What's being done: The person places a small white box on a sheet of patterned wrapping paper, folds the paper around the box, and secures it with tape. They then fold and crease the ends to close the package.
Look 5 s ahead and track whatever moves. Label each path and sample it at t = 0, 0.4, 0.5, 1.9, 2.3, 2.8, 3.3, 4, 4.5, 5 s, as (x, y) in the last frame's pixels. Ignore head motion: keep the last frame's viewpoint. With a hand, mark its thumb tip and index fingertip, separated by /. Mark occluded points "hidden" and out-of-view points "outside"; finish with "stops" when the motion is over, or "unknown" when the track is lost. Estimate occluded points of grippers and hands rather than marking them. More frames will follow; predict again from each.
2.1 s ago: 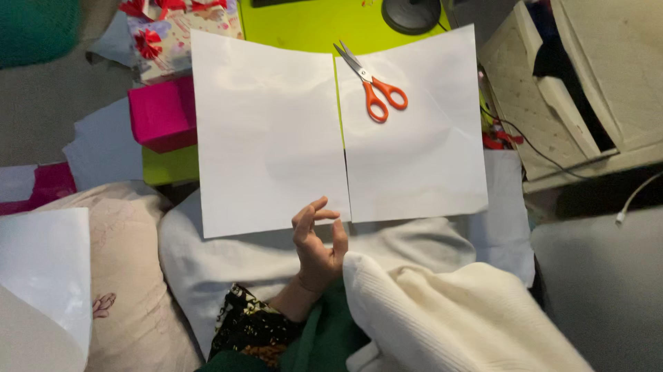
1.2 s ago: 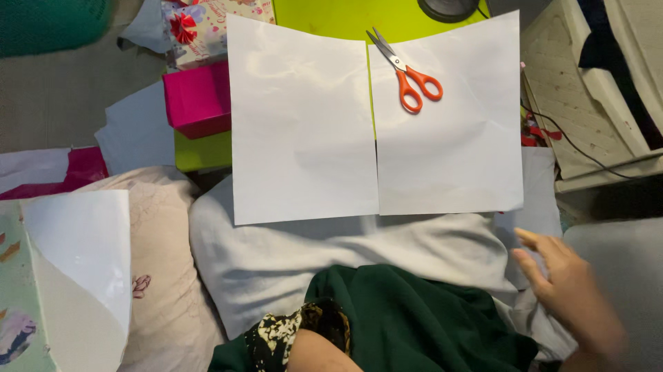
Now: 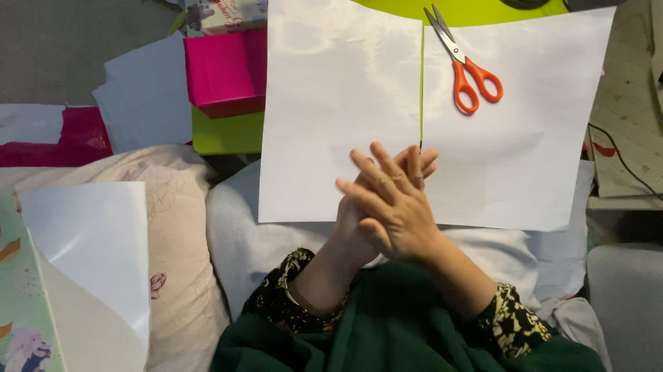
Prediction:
green patterned wrapping paper sheet: (342, 114) (342, 114) (342, 114) (386, 145) (412, 169) (448, 101) (397, 120) (400, 121) (402, 122) (396, 118)
green patterned wrapping paper sheet: (508, 124) (508, 124) (508, 124) (508, 124) (508, 124) (508, 124) (508, 124) (510, 132) (556, 139) outside
orange-handled scissors: (463, 62) (463, 62) (450, 56) (515, 62) stops
left hand: (370, 167)/(411, 150) (320, 170)/(321, 134) (276, 146)/(245, 117) (294, 159)/(292, 141) (313, 180)/(317, 147) (281, 162)/(325, 139) (332, 171)/(327, 150) (329, 161)/(329, 152) (324, 158)/(321, 148) (326, 165)/(317, 144)
right hand: (361, 220)/(341, 177) (438, 102)/(455, 66) (444, 94)/(463, 56) (464, 193)/(471, 175) (494, 211)/(498, 195) (594, 65)/(583, 62) (498, 75)/(518, 60) (556, 142)/(559, 142) (640, 129)/(653, 133) (608, 202)/(637, 203)

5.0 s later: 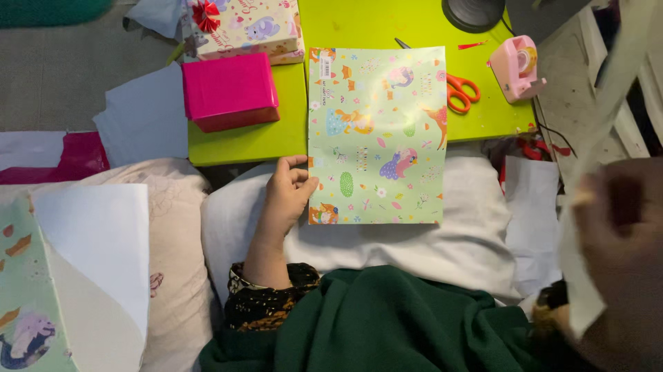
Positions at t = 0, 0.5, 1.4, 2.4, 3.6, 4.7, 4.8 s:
green patterned wrapping paper sheet: (377, 134) (319, 132) (391, 64) (397, 60) (351, 114) (400, 125) (402, 128)
green patterned wrapping paper sheet: (606, 134) (390, 132) (388, 150) (394, 151) outside outside outside
left hand: (317, 179)/(307, 161) (321, 175)/(327, 172) (314, 168)/(321, 173) (317, 168)/(326, 175) (335, 156)/(315, 136) (369, 174)/(349, 145) (367, 174)/(344, 146)
right hand: (552, 187)/(575, 186) (331, 154)/(347, 135) (446, 166)/(448, 158) (454, 126)/(448, 127) outside outside outside

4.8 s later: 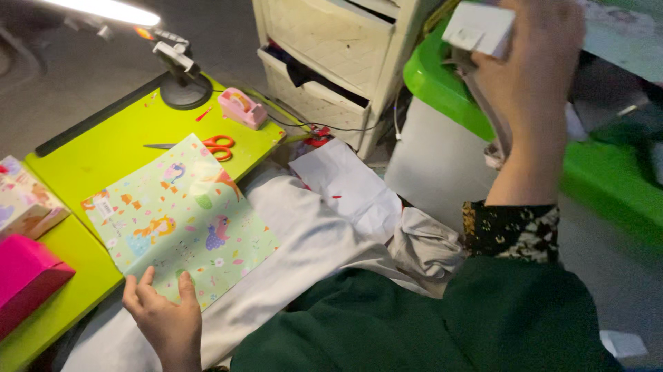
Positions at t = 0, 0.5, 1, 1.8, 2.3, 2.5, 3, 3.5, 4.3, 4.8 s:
green patterned wrapping paper sheet: (181, 225) (214, 223) (247, 231) (260, 223) (239, 197) (225, 176) stops
large folded green wrapping paper: outside outside outside outside outside outside outside outside outside (239, 270)
small white box: (481, 31) (260, 153) (229, 148) (202, 151) stops
left hand: (187, 277)/(149, 271) (170, 294)/(133, 294) (171, 294)/(140, 300) (173, 300)/(166, 286) (124, 320)/(80, 319) outside outside outside outside (158, 269)/(126, 240)
right hand: (480, 59)/outside (289, 137)/(282, 133) (239, 168)/(233, 146) (228, 237)/(218, 202) (198, 288)/(190, 284) (172, 287)/(167, 279) outside outside (193, 278)/(180, 291) (320, 203)/(292, 197)

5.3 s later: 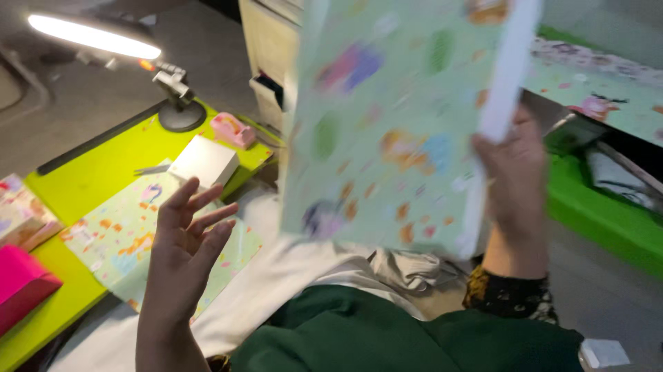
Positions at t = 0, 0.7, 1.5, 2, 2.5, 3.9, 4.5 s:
green patterned wrapping paper sheet: (140, 238) (140, 238) (140, 238) (107, 250) (117, 235) (100, 260) (192, 209)
large folded green wrapping paper: (404, 119) (603, 48) hidden hidden hidden hidden hidden
small white box: (204, 163) (204, 163) (204, 163) (204, 163) (223, 168) (97, 157) (97, 157)
left hand: (226, 229)/(196, 183) (226, 237)/(210, 211) (172, 295)/(150, 298) (194, 293)/(178, 293) (197, 292)/(183, 293) (177, 292)/(175, 274) (209, 280)/(197, 269)
right hand: (475, 146)/(494, 115) outside/(657, 100) (263, 221)/(269, 191) (249, 204)/(250, 170) (252, 203)/(261, 155) (241, 284)/(229, 258) (299, 191)/(297, 188)

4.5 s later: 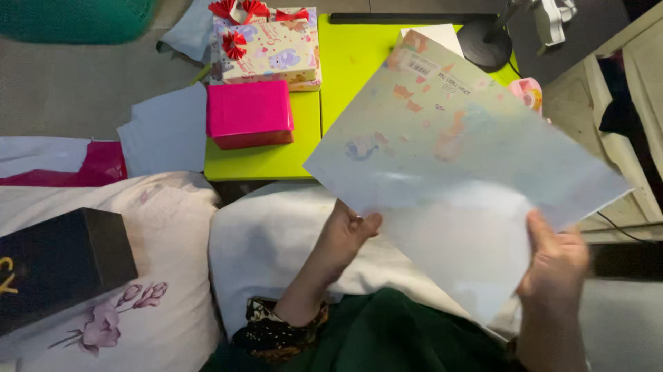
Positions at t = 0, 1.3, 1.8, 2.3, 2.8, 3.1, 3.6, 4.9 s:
green patterned wrapping paper sheet: (461, 170) (383, 184) (381, 181) (404, 149) (416, 140) (414, 143) (415, 140) (416, 134)
small white box: (435, 37) (435, 37) (430, 37) (549, 161) (511, 170) (464, 151) (419, 137) (413, 144)
left hand: (376, 217)/(364, 191) (338, 205)/(338, 188) (339, 204)/(338, 188) (346, 188)/(339, 166) (387, 198)/(363, 182) (359, 204)/(344, 197) (351, 202)/(335, 189) (336, 187)/(336, 182)
right hand: (537, 217)/(532, 209) (402, 82)/(473, 39) (438, 68)/(467, 55) (563, 202)/(540, 176) (498, 208)/(525, 185) (434, 194)/(477, 166) (392, 177)/(440, 152) (443, 171)/(459, 147)

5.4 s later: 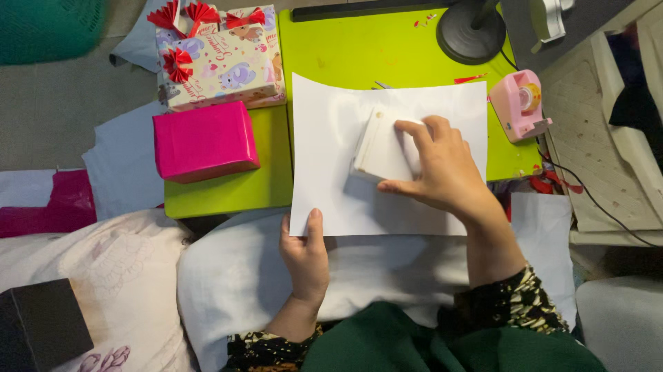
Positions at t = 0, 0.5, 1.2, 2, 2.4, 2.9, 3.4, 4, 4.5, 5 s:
green patterned wrapping paper sheet: (388, 160) (388, 160) (386, 162) (376, 158) (368, 149) (363, 148) (365, 146) (365, 147) (359, 148) (359, 148)
small white box: (391, 147) (390, 147) (397, 154) (381, 151) (368, 143) (368, 143) (373, 140) (369, 141) (367, 148) (366, 149)
orange-handled scissors: (380, 86) (380, 86) (380, 86) (380, 86) (457, 111) (470, 113) stops
left hand: (314, 212)/(315, 206) (311, 212)/(312, 205) (307, 213)/(307, 205) (293, 152)/(260, 118) (286, 161)/(257, 132) (281, 165)/(262, 140) (271, 169)/(262, 147) (271, 169)/(264, 149) (297, 177)/(295, 142) (324, 184)/(311, 145)
right hand: (386, 181)/(403, 124) (392, 192)/(405, 115) (414, 195)/(419, 124) (464, 137)/(463, 138) (449, 139)/(445, 117) (472, 142)/(476, 130) (381, 183)/(388, 131) (379, 182)/(382, 129) (425, 150)/(420, 127) (416, 162)/(403, 146)

